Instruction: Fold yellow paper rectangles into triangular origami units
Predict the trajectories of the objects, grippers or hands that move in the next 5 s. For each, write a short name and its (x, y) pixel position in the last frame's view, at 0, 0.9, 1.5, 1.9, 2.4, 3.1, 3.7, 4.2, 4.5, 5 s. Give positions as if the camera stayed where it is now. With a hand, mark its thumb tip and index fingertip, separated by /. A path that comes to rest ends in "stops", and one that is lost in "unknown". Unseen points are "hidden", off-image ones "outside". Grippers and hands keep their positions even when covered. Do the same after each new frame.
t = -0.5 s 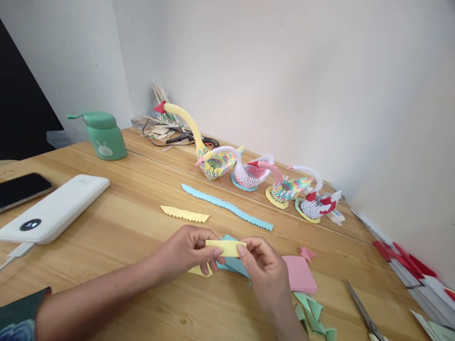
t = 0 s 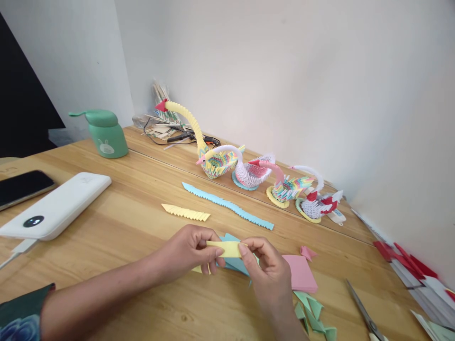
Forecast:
yellow origami paper: (226, 249) (227, 234) (236, 231) (221, 234) (225, 254) (226, 251) (225, 256) (230, 251) stops
left hand: (229, 250)/(223, 260) (230, 243)/(224, 243) (211, 211)/(210, 234) (224, 230)/(215, 252) (226, 242)/(214, 261) (222, 250)/(219, 265) (222, 253)/(216, 271) (229, 254)/(225, 266) (228, 257)/(219, 270) (229, 252)/(230, 233)
right hand: (242, 245)/(241, 249) (231, 251)/(237, 266) (238, 246)/(237, 253) (242, 252)/(230, 246) (236, 256)/(225, 257) (231, 255)/(234, 263) (230, 257)/(234, 258) (235, 249)/(240, 260) (232, 254)/(233, 255) (236, 249)/(237, 232)

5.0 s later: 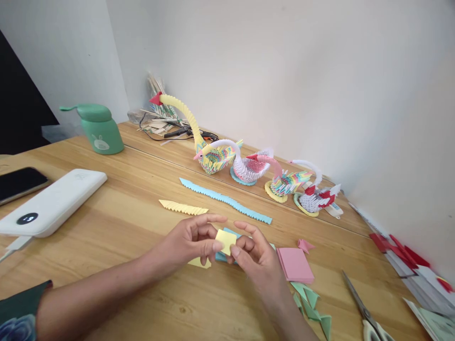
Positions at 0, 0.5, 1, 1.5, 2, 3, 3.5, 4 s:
yellow origami paper: (225, 242) (227, 237) (225, 240) (223, 249) (227, 253) (226, 257) (229, 254) (231, 256)
left hand: (226, 246)/(228, 227) (223, 234)/(231, 231) (226, 238)/(230, 257) (214, 249)/(210, 266) (214, 253)/(212, 271) (224, 262)/(216, 273) (226, 257)/(217, 269) (227, 267)/(217, 273)
right hand: (233, 243)/(234, 225) (241, 249)/(241, 237) (242, 248)/(223, 243) (234, 249)/(228, 252) (234, 247)/(232, 246) (234, 247)/(233, 258) (238, 244)/(236, 254) (239, 244)/(237, 255)

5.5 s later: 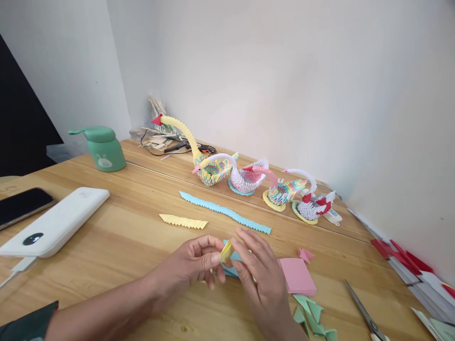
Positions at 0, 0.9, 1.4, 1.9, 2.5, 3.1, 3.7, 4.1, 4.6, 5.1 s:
yellow origami paper: (227, 251) (221, 251) (223, 249) (225, 252) (227, 256) (225, 263) (222, 265) (217, 264) (213, 264) (217, 272)
left hand: (225, 256)/(223, 253) (218, 253)/(215, 261) (219, 255)/(219, 266) (224, 261)/(223, 269) (224, 248)/(217, 261) (222, 260)/(215, 269) (220, 256)/(215, 273) (222, 248)/(216, 262) (222, 247)/(213, 260) (222, 257)/(220, 269)
right hand: (239, 259)/(231, 242) (239, 260)/(225, 262) (232, 254)/(232, 260) (232, 257)/(231, 247) (225, 261)/(222, 254) (227, 260)/(225, 260) (236, 254)/(233, 257) (237, 264)/(224, 263) (231, 266)/(217, 265) (225, 261)/(226, 271)

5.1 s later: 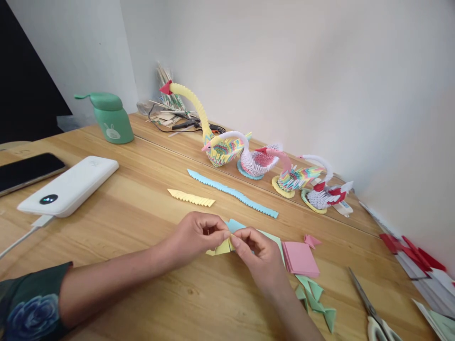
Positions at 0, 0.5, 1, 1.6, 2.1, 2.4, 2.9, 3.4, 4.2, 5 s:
yellow origami paper: (224, 246) (240, 253) (233, 227) (234, 229) (233, 229) (233, 228) (234, 237) stops
left hand: (230, 233)/(226, 243) (234, 248)/(226, 259) (233, 226)/(226, 235) (236, 236)/(227, 246) (236, 237)/(226, 244) (238, 238)/(226, 252) (228, 245)/(219, 251) (232, 239)/(228, 247) (228, 233)/(226, 249) (233, 238)/(227, 245)
right hand: (232, 237)/(232, 246) (237, 238)/(243, 248) (241, 238)/(242, 234) (239, 233)/(241, 244) (238, 231)/(241, 243) (237, 232)/(241, 241) (246, 232)/(243, 246) (244, 228)/(245, 243) (241, 230)/(244, 247) (240, 233)/(246, 249)

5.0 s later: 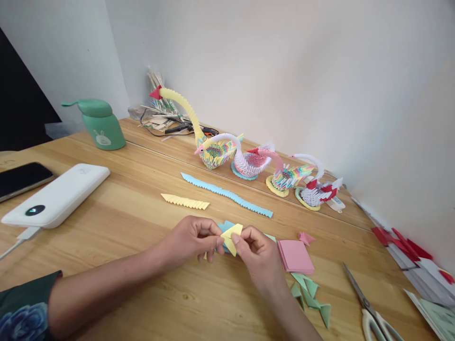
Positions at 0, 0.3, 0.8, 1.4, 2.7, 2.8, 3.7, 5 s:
yellow origami paper: (231, 238) (231, 239) (232, 239) (233, 249) (227, 238) (230, 238) (220, 237) (217, 235)
left hand: (227, 240)/(221, 247) (228, 238)/(220, 247) (229, 237)/(222, 248) (229, 245)/(221, 255) (229, 233)/(224, 240) (228, 226)/(225, 239) (230, 235)/(217, 247) (225, 226)/(214, 243)
right hand: (234, 235)/(241, 250) (233, 235)/(243, 250) (232, 236)/(242, 250) (243, 222)/(245, 232) (235, 237)/(236, 236) (239, 239)/(236, 237) (236, 231)/(231, 245) (241, 235)/(234, 237)

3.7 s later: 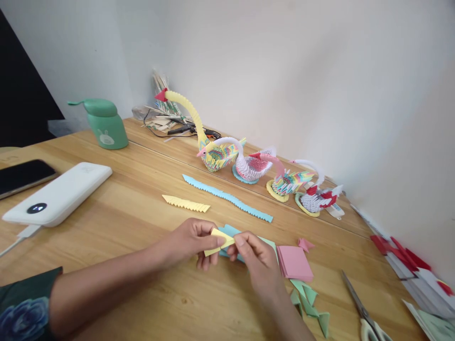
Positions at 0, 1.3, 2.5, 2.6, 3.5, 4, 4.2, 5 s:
yellow origami paper: (221, 242) (218, 239) (228, 244) (229, 248) (229, 252) (237, 253) (237, 256) (234, 248)
left hand: (231, 240)/(218, 251) (226, 230)/(215, 247) (225, 241)/(210, 253) (224, 246)/(211, 257) (227, 254)/(214, 262) (222, 250)/(222, 261) (222, 250)/(223, 262) (221, 249)/(218, 257)
right hand: (237, 236)/(231, 249) (242, 240)/(235, 241) (233, 237)/(230, 239) (229, 241)/(228, 246) (230, 242)/(235, 259) (235, 237)/(241, 257) (233, 238)/(239, 260) (227, 252)/(230, 258)

